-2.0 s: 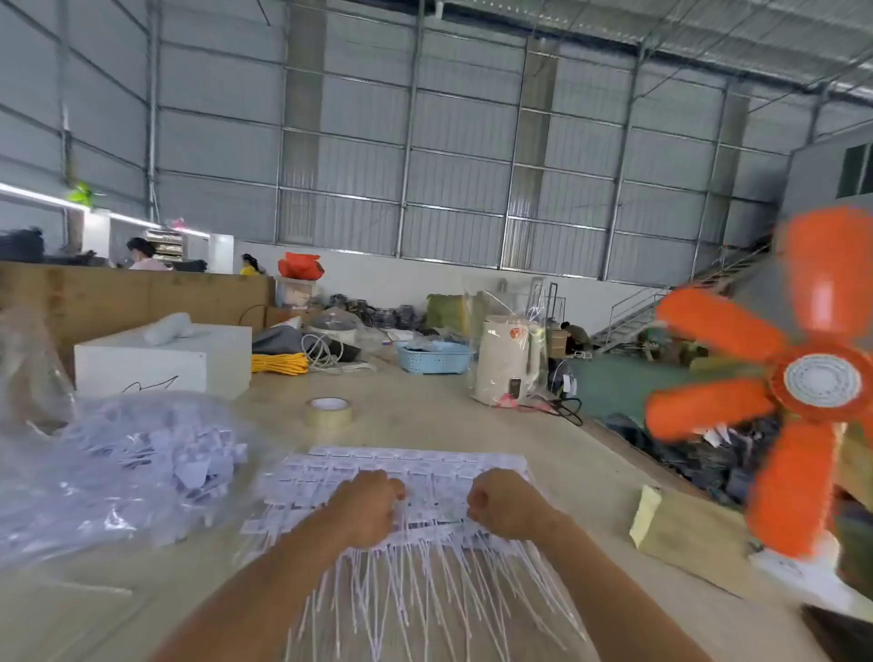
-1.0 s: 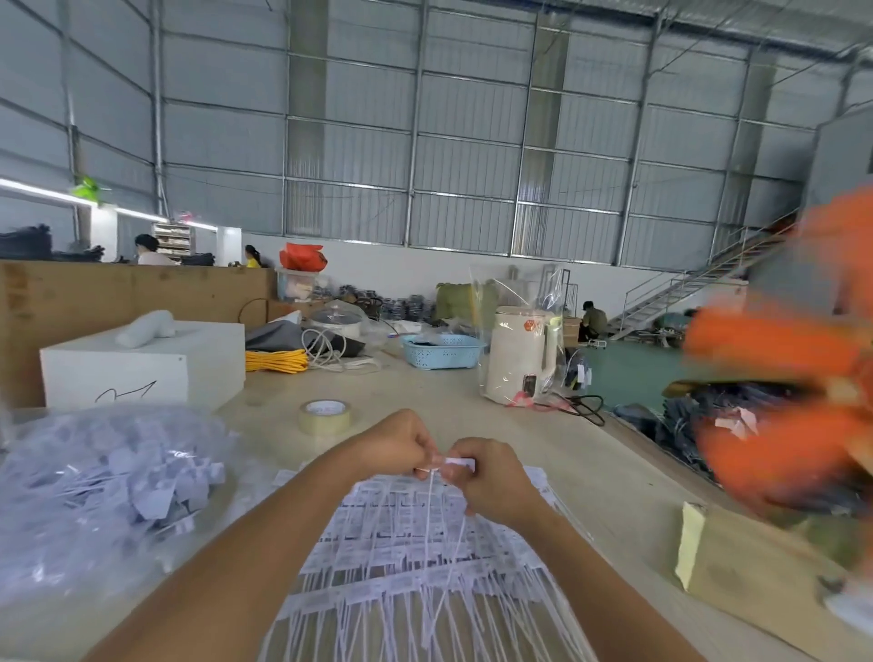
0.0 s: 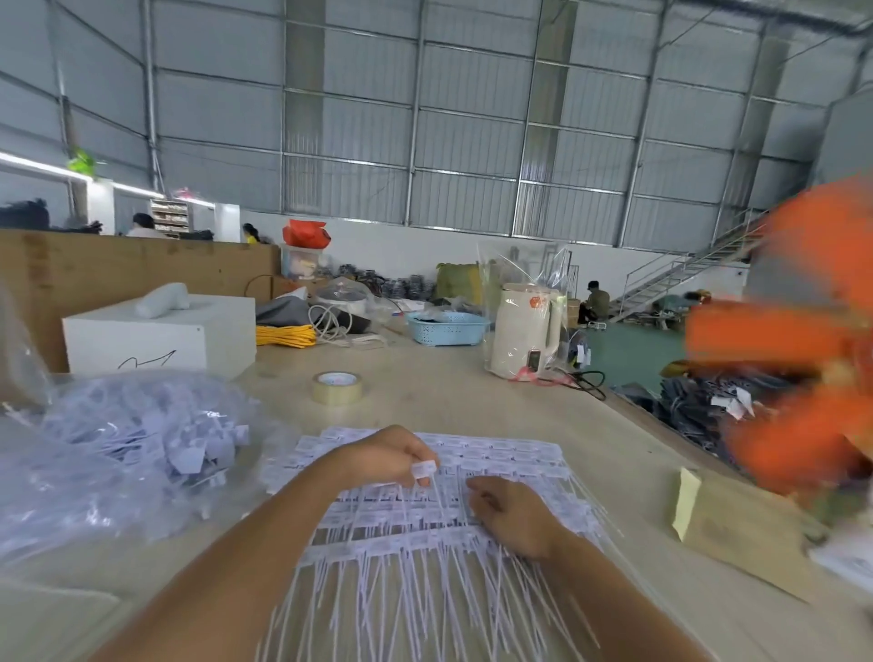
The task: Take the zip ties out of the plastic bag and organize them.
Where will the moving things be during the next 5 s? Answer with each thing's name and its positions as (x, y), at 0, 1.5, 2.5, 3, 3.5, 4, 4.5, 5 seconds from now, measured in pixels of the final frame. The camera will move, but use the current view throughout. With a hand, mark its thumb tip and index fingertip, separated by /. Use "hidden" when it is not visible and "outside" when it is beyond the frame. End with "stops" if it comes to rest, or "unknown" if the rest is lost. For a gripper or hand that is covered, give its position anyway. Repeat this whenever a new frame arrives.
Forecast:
clear plastic bag of zip ties: (125, 457) (125, 457) (125, 457) (125, 457) (125, 457) (108, 438) (108, 443) (146, 450)
short strip of white tag zip ties: (424, 472) (415, 446) (468, 487) (388, 409) (190, 479) (186, 449) hidden hidden
left hand: (414, 478)/(429, 471) (429, 433)/(411, 446) (399, 496)/(389, 458) (408, 444)/(398, 424) (182, 503)/(208, 489) (166, 417)/(183, 404) (204, 416)/(140, 388) (306, 474)/(295, 475)
right hand: (472, 490)/(471, 488) (515, 394)/(516, 404) (448, 465)/(456, 486) (369, 380)/(370, 398) (229, 416)/(222, 420) (272, 400)/(279, 320) (308, 395)/(319, 326) (370, 424)/(391, 376)

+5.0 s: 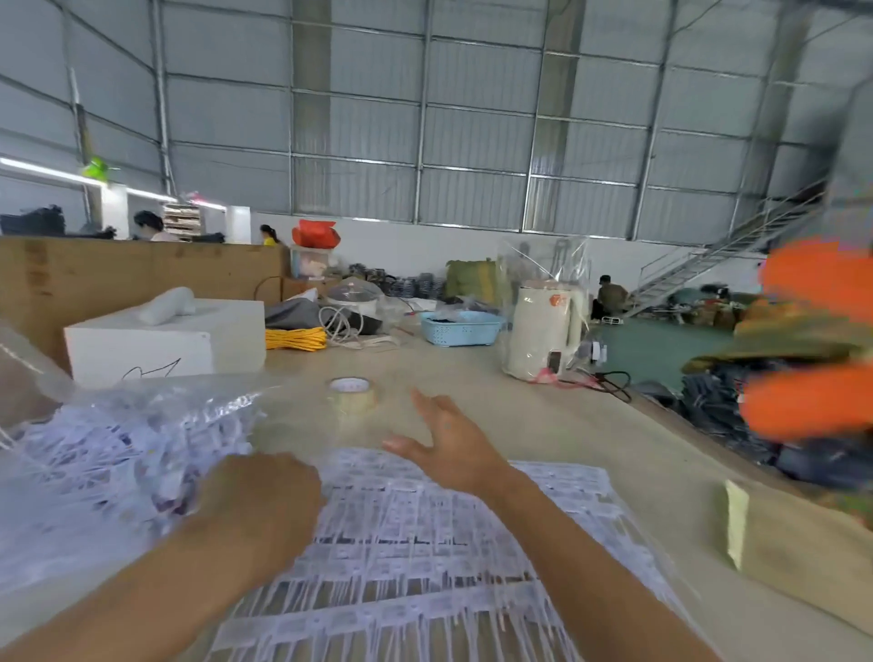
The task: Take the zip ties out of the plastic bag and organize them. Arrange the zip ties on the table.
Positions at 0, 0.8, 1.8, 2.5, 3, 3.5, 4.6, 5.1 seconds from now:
long strip of white tag zip ties: hidden (521, 490) (499, 496) (478, 496) (473, 522) (493, 514) (496, 510) (501, 500)
left hand: (315, 497)/(303, 497) (507, 475)/(498, 460) (484, 495)/(447, 490) (453, 504)/(426, 509) (530, 504)/(500, 531) (523, 488)/(516, 515) (513, 507)/(485, 528) (507, 477)/(498, 500)
right hand: (385, 438)/(406, 384) (571, 494)/(571, 482) (576, 498)/(585, 515) (588, 490)/(602, 496) (538, 509)/(543, 520) (529, 498)/(532, 512) (518, 493)/(509, 490) (513, 488)/(514, 503)

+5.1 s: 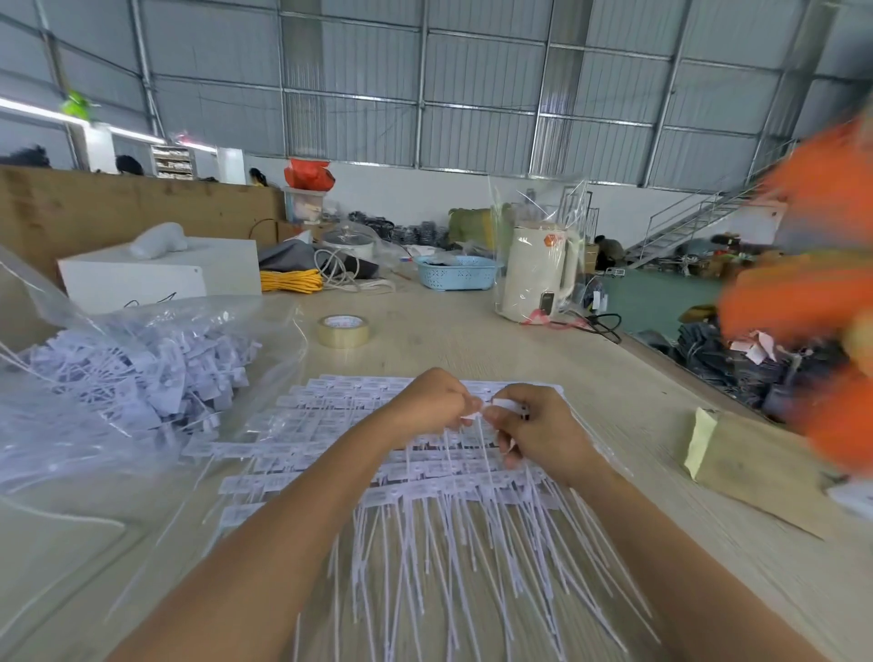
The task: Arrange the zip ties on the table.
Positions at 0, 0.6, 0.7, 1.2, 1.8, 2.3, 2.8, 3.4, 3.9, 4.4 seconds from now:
long strip of white tag zip ties: (477, 416) (474, 420) (484, 422) (484, 415) (482, 406) (480, 416) (475, 418) (470, 407) (535, 361) (334, 323)
left hand: (484, 396)/(474, 416) (459, 423)/(483, 432) (456, 435)/(483, 437) (472, 431)/(454, 439) (468, 410)/(458, 416) (459, 434)/(477, 431) (459, 435)/(437, 437) (435, 419)/(427, 422) (495, 376)/(469, 407) (325, 352)/(331, 326)
right hand: (489, 406)/(489, 419) (549, 374)/(548, 376) (497, 395)/(497, 403) (484, 409)/(479, 412) (507, 406)/(499, 409) (507, 386)/(502, 393) (467, 430)/(467, 424) (471, 407)/(470, 407) (518, 345)/(523, 342) (325, 305)/(323, 312)

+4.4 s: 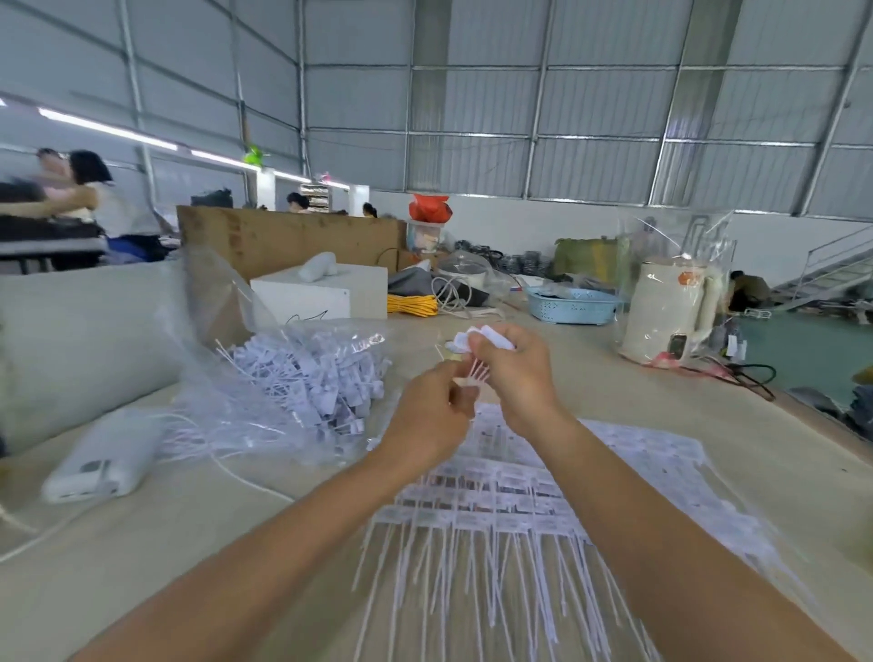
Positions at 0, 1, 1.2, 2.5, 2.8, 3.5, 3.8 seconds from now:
long strip of white tag zip ties: hidden hidden hidden (601, 484) (596, 492) (608, 457) (608, 451)
left hand: (470, 378)/(474, 355) (316, 374)/(318, 361) (373, 372)/(373, 364) (602, 501)/(583, 478) (594, 509)/(581, 482) (605, 441)/(579, 462) (603, 443)/(592, 457)
right hand: (471, 335)/(471, 341) (422, 388)/(440, 329) (452, 367)/(452, 336) (623, 499)/(632, 506) (610, 506)/(626, 515) (613, 456)/(607, 464) (629, 443)/(623, 456)

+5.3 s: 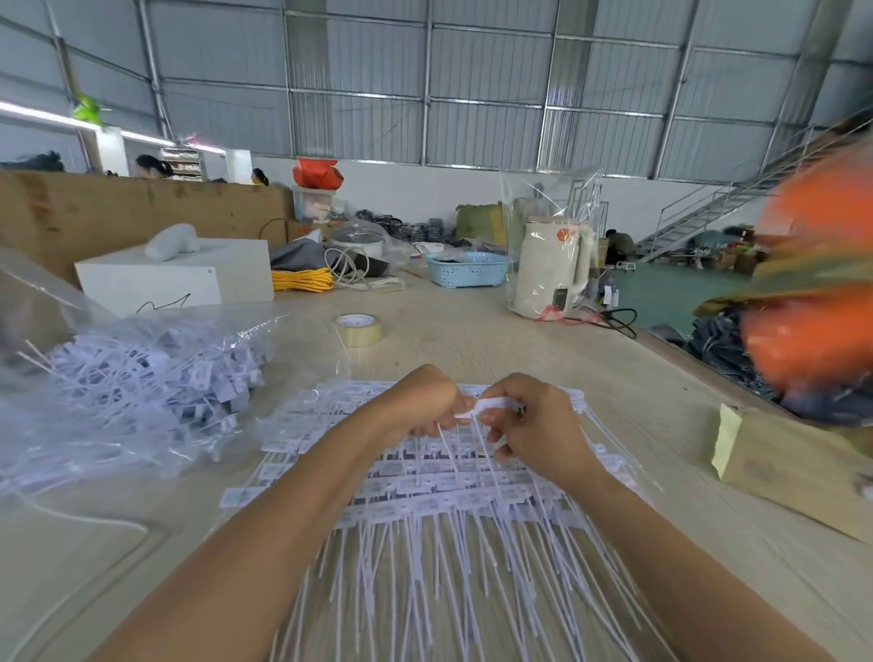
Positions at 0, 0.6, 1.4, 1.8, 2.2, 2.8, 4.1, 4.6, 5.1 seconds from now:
long strip of white tag zip ties: (480, 410) (457, 414) (449, 408) (446, 405) (432, 415) (458, 407) (470, 381) (508, 378) (427, 346)
left hand: (472, 402)/(463, 419) (457, 401)/(453, 419) (435, 400)/(417, 427) (431, 401)/(421, 417) (421, 403)/(435, 419) (438, 407)/(443, 385) (421, 405)/(399, 400) (435, 412)/(417, 418) (416, 374)/(422, 387)
right hand: (493, 408)/(483, 412) (506, 374)/(509, 378) (445, 409)/(448, 414) (448, 408)/(449, 411) (505, 365)/(506, 368) (447, 402)/(453, 406) (469, 376)/(468, 375) (494, 359)/(496, 357) (422, 318)/(418, 328)

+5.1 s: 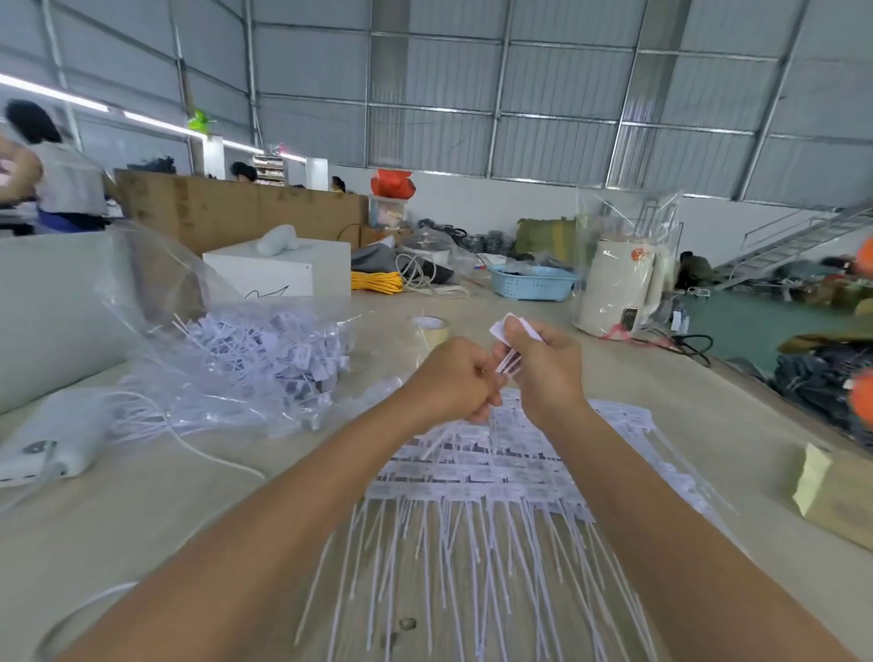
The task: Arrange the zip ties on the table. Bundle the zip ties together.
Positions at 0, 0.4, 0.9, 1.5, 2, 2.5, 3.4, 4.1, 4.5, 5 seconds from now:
long strip of white tag zip ties: (511, 348) (286, 380) hidden hidden hidden hidden hidden hidden hidden hidden
short strip of white tag zip ties: hidden hidden hidden hidden (491, 439) (549, 401) (529, 425) (536, 404) (550, 413) (482, 381)
left hand: (500, 373)/(504, 385) (266, 373)/(273, 390) (302, 346)/(310, 341) (390, 372)/(393, 369) (458, 425)/(450, 416) (537, 391)/(522, 392) (522, 423)/(518, 429) (543, 387)/(533, 404) (563, 384)/(555, 405) (497, 389)/(504, 400)
right hand: (508, 323)/(503, 331) (376, 333)/(364, 327) (409, 340)/(411, 275) (409, 354)/(391, 311) (543, 434)/(528, 427) (570, 379)/(540, 405) (533, 420)/(535, 427) (541, 393)/(548, 395) (544, 390)/(547, 397) (581, 369)/(584, 386)

